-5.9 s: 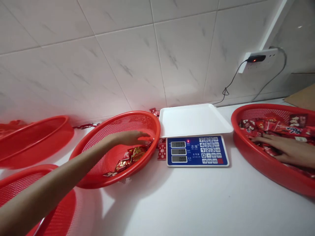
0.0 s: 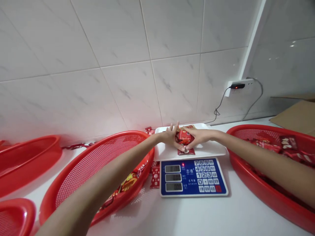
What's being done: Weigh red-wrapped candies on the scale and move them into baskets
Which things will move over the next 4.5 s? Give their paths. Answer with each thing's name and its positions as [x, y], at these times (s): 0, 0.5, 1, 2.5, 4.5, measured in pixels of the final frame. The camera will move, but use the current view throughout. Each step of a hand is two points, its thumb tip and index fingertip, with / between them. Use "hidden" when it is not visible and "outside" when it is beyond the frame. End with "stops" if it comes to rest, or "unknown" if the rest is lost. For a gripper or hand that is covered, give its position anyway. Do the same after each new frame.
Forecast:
bunch of red-wrapped candies: [185, 138] [188, 138] [186, 140] [119, 153] [114, 158]
small bunch of red candy packets: hidden hidden hidden [187, 145] [174, 133]
left hand: [188, 158]/[178, 123] [186, 153]/[188, 126] [186, 150]/[191, 129] [120, 162]/[123, 155] [129, 144]/[124, 142]
right hand: [186, 151]/[178, 127] [187, 148]/[180, 133] [178, 136]/[180, 125] [182, 154]/[178, 141] [174, 134]/[172, 137]

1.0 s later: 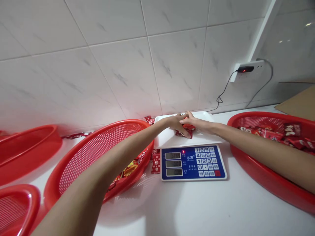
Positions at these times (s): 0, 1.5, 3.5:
bunch of red-wrapped candies: [186, 128] [118, 142] [113, 147]
small bunch of red candy packets: hidden [188, 133] [174, 122]
left hand: [186, 138]/[191, 117] [120, 151]/[122, 144] [128, 133]/[123, 131]
right hand: [179, 124]/[180, 113] [182, 142]/[178, 130] [174, 122]/[172, 125]

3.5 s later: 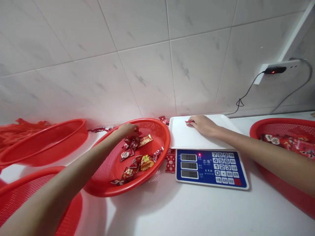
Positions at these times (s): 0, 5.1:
left hand: [145, 130]/[141, 128] [187, 153]/[184, 154]

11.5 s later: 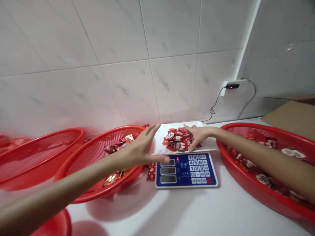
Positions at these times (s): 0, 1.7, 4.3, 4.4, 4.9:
handful of red-wrapped candies: [178, 140] [183, 131] hidden hidden hidden

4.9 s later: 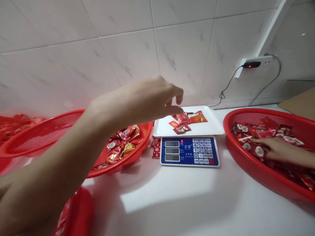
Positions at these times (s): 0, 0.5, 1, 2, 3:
handful of red-wrapped candies: hidden hidden [203, 78] [194, 95] [196, 101]
left hand: [177, 109]/[176, 109] [206, 96]/[198, 93] [171, 114]/[168, 108] [171, 118]/[168, 111] [163, 91]/[164, 88]
right hand: [257, 153]/[250, 148] [197, 111]/[196, 106] [196, 88]/[198, 81] [184, 103]/[187, 98] [181, 108]/[184, 99]

